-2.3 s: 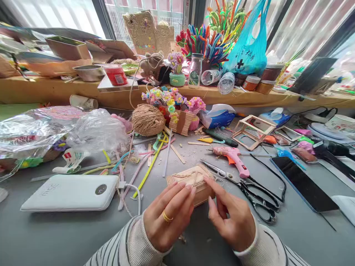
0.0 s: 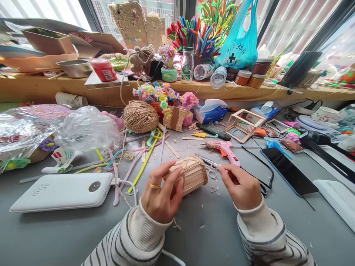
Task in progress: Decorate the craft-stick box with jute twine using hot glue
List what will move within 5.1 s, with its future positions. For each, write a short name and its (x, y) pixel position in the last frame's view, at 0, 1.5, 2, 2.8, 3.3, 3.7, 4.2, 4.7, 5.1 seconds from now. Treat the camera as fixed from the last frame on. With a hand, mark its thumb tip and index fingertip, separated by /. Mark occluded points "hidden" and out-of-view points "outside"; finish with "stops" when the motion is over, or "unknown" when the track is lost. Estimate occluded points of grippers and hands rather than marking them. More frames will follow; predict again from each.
small silver scissors: (212, 170) (200, 194) (197, 194) (195, 195) (194, 193) (192, 192) stops
jute twine strand: (129, 204) (175, 218) stops
left hand: (176, 180)/(181, 169) (175, 177)/(178, 176) stops
right hand: (222, 169)/(219, 171) (213, 196)/(203, 222) (210, 195)/(199, 222) (208, 198)/(199, 224) (205, 198)/(196, 222) (199, 198)/(193, 221) (197, 199)/(194, 219) (193, 199)/(196, 221) (193, 199)/(196, 221)

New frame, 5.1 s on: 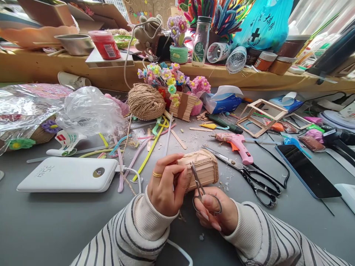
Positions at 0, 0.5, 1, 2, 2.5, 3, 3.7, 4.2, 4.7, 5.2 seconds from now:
craft-stick box: (199, 169) (198, 169) (199, 170) (199, 170) (198, 170) (198, 170) (198, 170) (193, 168) (188, 169) (186, 171)
small silver scissors: (200, 186) (200, 185) (200, 184) (199, 183) (198, 185) (245, 161) (229, 162) (227, 154) (223, 148) (219, 146)
left hand: (183, 172)/(185, 170) (183, 172)/(186, 171) (183, 172)/(185, 171) (183, 172)/(185, 171) (182, 172)/(185, 172) (183, 177)/(190, 176) (190, 190)/(197, 186) (181, 202)/(193, 199) (198, 227)/(205, 220) (208, 222)/(211, 217)
right hand: (201, 194)/(203, 216) (201, 192)/(203, 215) (202, 192)/(203, 215) (204, 189)/(201, 215) (199, 194)/(206, 215) (230, 169)/(227, 180) (215, 169)/(217, 177) (214, 161)/(211, 163) (210, 154)/(200, 150) (204, 151)/(193, 147)

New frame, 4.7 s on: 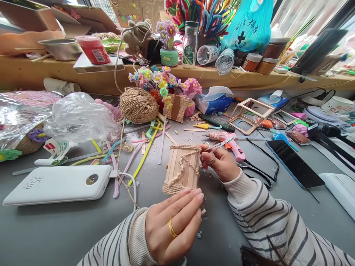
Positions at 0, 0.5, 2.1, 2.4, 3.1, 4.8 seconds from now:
craft-stick box: (183, 170) (180, 172) (178, 172) (170, 167) (170, 169) (176, 184)
small silver scissors: (215, 147) (212, 145) (227, 140) (253, 190) (245, 225) (208, 160)
left hand: (193, 225)/(200, 218) (203, 219)/(206, 214) (171, 171)/(177, 167) (158, 166)/(174, 163) (160, 168)/(178, 163) (155, 179)/(180, 172)
right hand: (203, 154)/(194, 150) (197, 152)/(187, 147) (211, 145)/(200, 140) (222, 188)/(200, 167) (206, 219)/(185, 187) (209, 167)/(207, 165)

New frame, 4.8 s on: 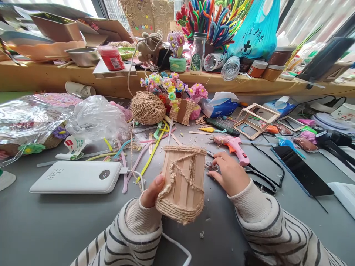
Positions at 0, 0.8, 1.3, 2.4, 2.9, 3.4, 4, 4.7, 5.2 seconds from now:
craft-stick box: (182, 183) (194, 190) (197, 192) (195, 183) (194, 190) (190, 164) (193, 170) stops
small silver scissors: (212, 163) (220, 170) stops
jute twine strand: (136, 182) (136, 182) (136, 182) (136, 182) (136, 182) (168, 197) (147, 178) (189, 203) (204, 202)
left hand: (163, 176)/(186, 172) (184, 189)/(194, 179) (188, 190)/(195, 182) (189, 180)/(193, 177) (185, 176)/(195, 178) (152, 158)/(177, 159) (143, 161)/(135, 144) (183, 207)/(190, 204) (198, 204)/(203, 200)
right hand: (213, 170)/(211, 168) (221, 175)/(208, 164) (215, 181)/(216, 180) (204, 180)/(202, 158) (215, 167)/(212, 177) (213, 159)/(209, 167) (212, 161)/(210, 172) (224, 161)/(222, 165) (209, 201)/(207, 202)

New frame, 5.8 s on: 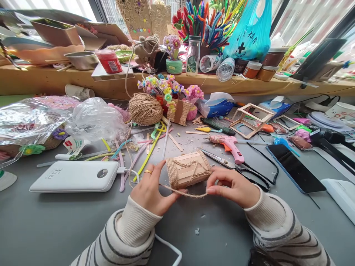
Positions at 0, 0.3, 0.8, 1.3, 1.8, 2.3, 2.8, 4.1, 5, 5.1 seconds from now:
craft-stick box: (188, 169) (187, 178) (186, 168) (184, 161) stops
jute twine strand: (187, 194) (187, 191) (185, 201) (179, 184) (194, 176) (193, 164) (197, 165) (195, 158) stops
left hand: (183, 187)/(164, 160) (178, 182)/(167, 177) (178, 184)/(166, 176) (168, 185)/(156, 162) (188, 183)/(190, 174) (180, 174)/(188, 171) (183, 174)/(191, 171) (182, 166)/(191, 163) stops
right hand: (206, 191)/(209, 194) (205, 189)/(206, 192) (204, 186)/(205, 189) (202, 175)/(203, 180) (200, 173)/(200, 177) (199, 176)/(202, 174) (202, 168)/(211, 165) (201, 160)/(210, 157) stops

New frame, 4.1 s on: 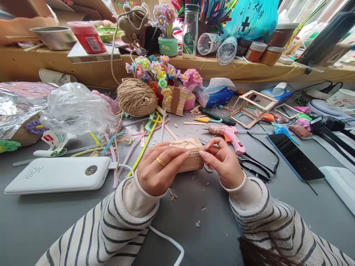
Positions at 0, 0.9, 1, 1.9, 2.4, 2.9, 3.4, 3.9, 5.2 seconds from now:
left hand: (180, 160)/(190, 156) (182, 159)/(187, 157) (180, 160)/(188, 157) (169, 162)/(181, 158) (170, 162)/(187, 157) (177, 162)/(189, 158) (186, 182)/(197, 168) (186, 178)/(198, 166) (189, 179)/(199, 166)

